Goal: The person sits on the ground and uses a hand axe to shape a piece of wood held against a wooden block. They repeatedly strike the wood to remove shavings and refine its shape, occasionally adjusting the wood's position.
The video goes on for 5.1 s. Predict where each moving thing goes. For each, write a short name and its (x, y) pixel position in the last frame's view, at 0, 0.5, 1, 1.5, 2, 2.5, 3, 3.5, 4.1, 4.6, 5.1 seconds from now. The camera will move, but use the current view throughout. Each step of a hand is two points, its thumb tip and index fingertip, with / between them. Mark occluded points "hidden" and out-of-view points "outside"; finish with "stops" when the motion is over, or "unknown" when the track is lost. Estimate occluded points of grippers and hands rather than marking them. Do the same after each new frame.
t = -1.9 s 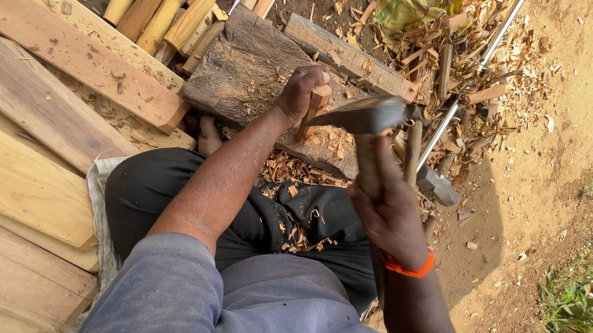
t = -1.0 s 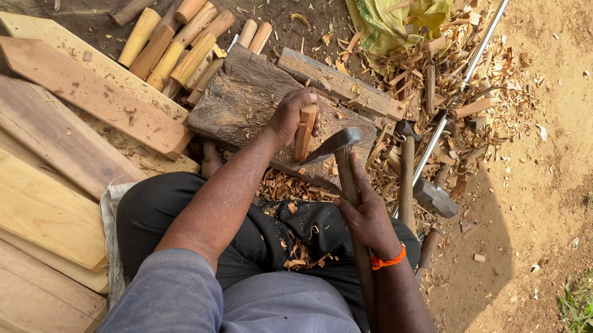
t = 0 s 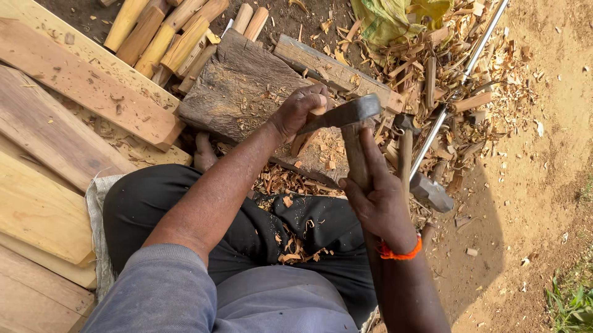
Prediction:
hand axe with wooden handle: (357, 157) (389, 163) (376, 184) (379, 187) (370, 189) (351, 186) (354, 194) (353, 191) (357, 184) (365, 187) (375, 184)
short reddish wood piece: (307, 130) (311, 132) (302, 112) (322, 89) (351, 56) (413, 82) stops
left hand: (325, 102)/(325, 106) (328, 101)/(327, 107) (309, 65)/(318, 85) (314, 166)/(309, 143) (433, 120)/(434, 75) (316, 283)/(321, 269) (277, 265)/(279, 261) (262, 249)/(271, 246) (283, 159)/(273, 130) (308, 174)/(310, 137) (328, 181)/(346, 154)
right hand: (350, 183)/(380, 127) (362, 190)/(404, 129) (362, 198)/(395, 159) (371, 175)/(396, 143) (357, 178)/(389, 140) (345, 177)/(371, 148) (350, 179)/(374, 155) (350, 177)/(372, 153) (350, 172)/(381, 137) (366, 169)/(390, 135) (369, 180)/(399, 146)

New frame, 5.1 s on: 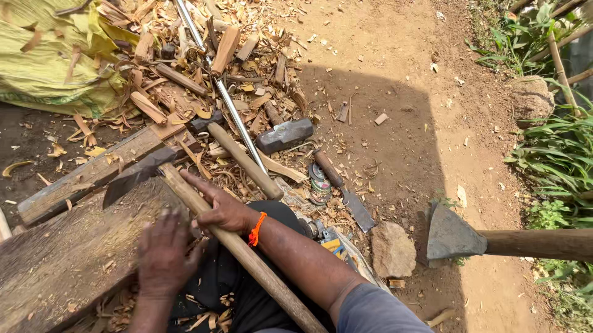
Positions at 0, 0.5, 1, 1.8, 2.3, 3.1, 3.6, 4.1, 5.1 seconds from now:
hand axe with wooden handle: (208, 217) (209, 215) (219, 216) (179, 247) (153, 232) (183, 223) (182, 225) (168, 226) (172, 221)
weathered grey wooden beam: (91, 178) (91, 178) (91, 178) (91, 178) (91, 178) (91, 178) (91, 178) (38, 162) outside
left hand: (198, 248)/(175, 218) (174, 252)/(148, 244) (131, 254)/(79, 256) (41, 213)/(100, 193) (6, 293)/(51, 242) (20, 237)/(26, 241) (7, 253)/outside (48, 186)/(29, 152) outside
right hand: (197, 225)/(184, 170) (203, 224)/(190, 177) (202, 216)/(189, 171) (173, 259)/(147, 209) (159, 245)/(121, 199) (170, 236)/(143, 188) (154, 223)/(156, 190) (145, 230)/(155, 200) (143, 223)/(154, 194)

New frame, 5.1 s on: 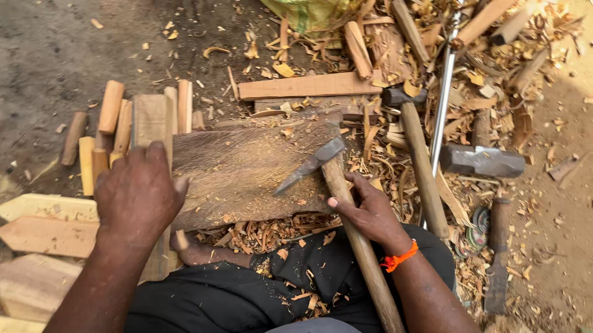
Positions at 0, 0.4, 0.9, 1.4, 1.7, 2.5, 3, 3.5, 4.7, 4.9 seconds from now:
hand axe with wooden handle: (350, 213) (353, 205) (356, 204) (352, 204) (356, 221) (345, 232) (346, 238) (346, 229) (341, 276) outside
weathered grey wooden beam: (153, 176) (145, 221) stops
long tapered reddish wood piece: (310, 86) (323, 86) (296, 82) (233, 175) (207, 191) (208, 194) (234, 240) (183, 300) (261, 204) (266, 199)
left hand: (191, 185)/(161, 154) (324, 101)/(314, 74) (293, 48)/(283, 67) (217, 180)/(249, 164) (212, 200)/(209, 155) (180, 183)/(233, 162) (246, 266)/(222, 223) (183, 300)/(169, 257) (234, 114)/(269, 118) (238, 112)/(275, 116)
right hand: (331, 201)/(345, 173) (338, 195)/(345, 171) (341, 191)/(346, 170) (333, 187)/(340, 160) (337, 215)/(344, 166) (344, 247)/(339, 207) (341, 249)/(341, 209) (338, 249)/(340, 198) (353, 297)/(340, 259) outside

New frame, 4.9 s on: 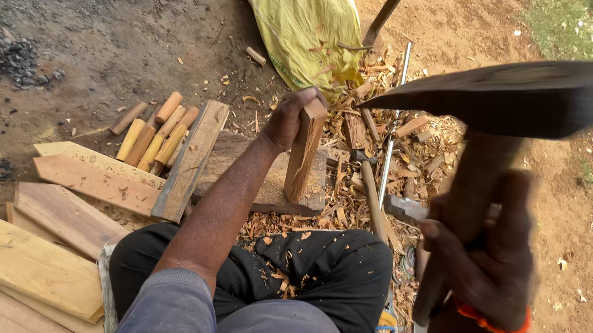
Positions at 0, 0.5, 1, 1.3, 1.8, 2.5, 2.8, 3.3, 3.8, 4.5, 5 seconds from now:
hand axe with wooden handle: (477, 176) (508, 163) (398, 169) (517, 273) (377, 173) (344, 179) (478, 269) (335, 193) (492, 279) (500, 202) (335, 194)
long tapered reddish wood piece: (305, 153) (304, 154) (309, 153) (309, 150) (306, 152) (301, 142) (302, 141) (305, 144) (297, 137) (302, 141) (304, 137)
left hand: (310, 91)/(322, 105) (315, 97)/(325, 112) (318, 93)/(328, 108) (318, 90)/(328, 104) (312, 82)/(323, 98) (306, 77)/(317, 91) (310, 78)/(321, 94) (304, 69)/(315, 84) (286, 65)/(301, 73) (304, 80)/(313, 93) (296, 69)/(304, 85)
right hand: (426, 233)/(487, 175) (426, 220)/(490, 166) (381, 206)/(420, 144) (493, 220)/outside (367, 211)/(391, 156) (341, 209)/(357, 168) (429, 211)/(513, 141) (327, 210)/(340, 166) (468, 230)/(465, 236) (414, 211)/(480, 146) (327, 208)/(337, 166)

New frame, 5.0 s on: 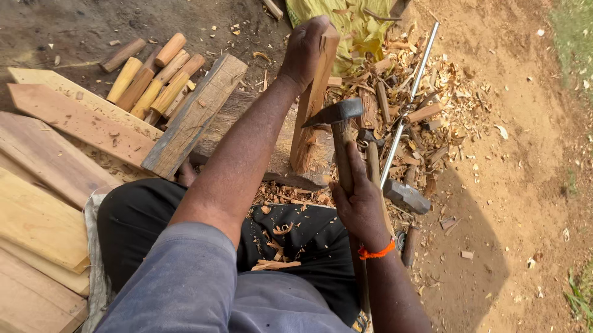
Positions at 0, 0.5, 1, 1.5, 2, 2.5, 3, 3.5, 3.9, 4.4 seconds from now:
hand axe with wooden handle: (346, 166) (566, 180) (494, 144) (474, 135) (351, 164) (518, 249) (328, 153) (333, 159) stops
weathered grey wooden beam: (195, 117) (195, 117) (195, 117) (195, 117) (195, 117) (195, 117) (195, 117) (195, 117) (195, 117) (183, 104)
long tapered reddish wood piece: (313, 100) (319, 111) (317, 108) (317, 110) (313, 105) (302, 108) (304, 89) (314, 97) (308, 89) (310, 95)
left hand: (316, 17)/(321, 38) (339, 41)/(341, 58) (336, 39)/(335, 57) (340, 39)/(338, 60) (322, 22)/(331, 42) (313, 27)/(324, 46) (277, 1)/(293, 23) (314, 18)/(307, 19) (289, 70)/(274, 63) (189, 125)/(174, 95)
right hand: (333, 180)/(353, 136) (456, 200)/(548, 150) (431, 198)/(499, 153) (420, 196)/(476, 141) (340, 185)/(358, 143) (441, 194)/(518, 135) (325, 195)/(335, 150) (322, 196)/(345, 149) (326, 193)/(350, 148) (325, 193)/(353, 148)

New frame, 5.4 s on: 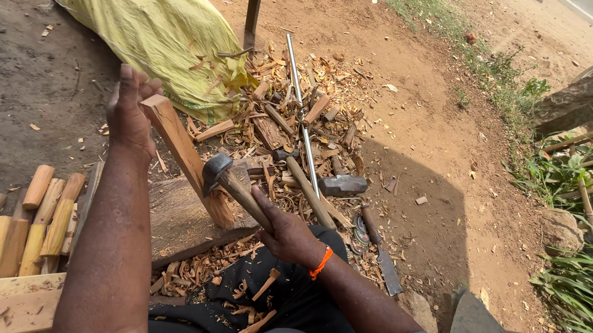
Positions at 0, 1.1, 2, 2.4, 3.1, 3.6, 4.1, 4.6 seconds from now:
hand axe with wooden handle: (246, 199) (240, 202) (242, 197) (329, 131) (238, 200) (263, 203) (266, 210) (310, 139)
long tapered reddish wood piece: (189, 162) (197, 167) (188, 163) (180, 165) (171, 161) (167, 170) (184, 165) (192, 166)
left hand: (133, 73)/(146, 76) (175, 90)/(188, 94) (165, 84)/(174, 99) (149, 98)/(152, 103) (130, 90)/(156, 93) (113, 104)/(170, 115) (157, 94)/(172, 93) (184, 100)/(188, 100)
right hand: (261, 234)/(259, 185) (252, 230)/(232, 178) (251, 227)/(242, 172) (290, 202)/(302, 179) (257, 232)/(243, 185) (266, 226)/(259, 182) (267, 232)/(260, 187) (290, 199)/(308, 132)

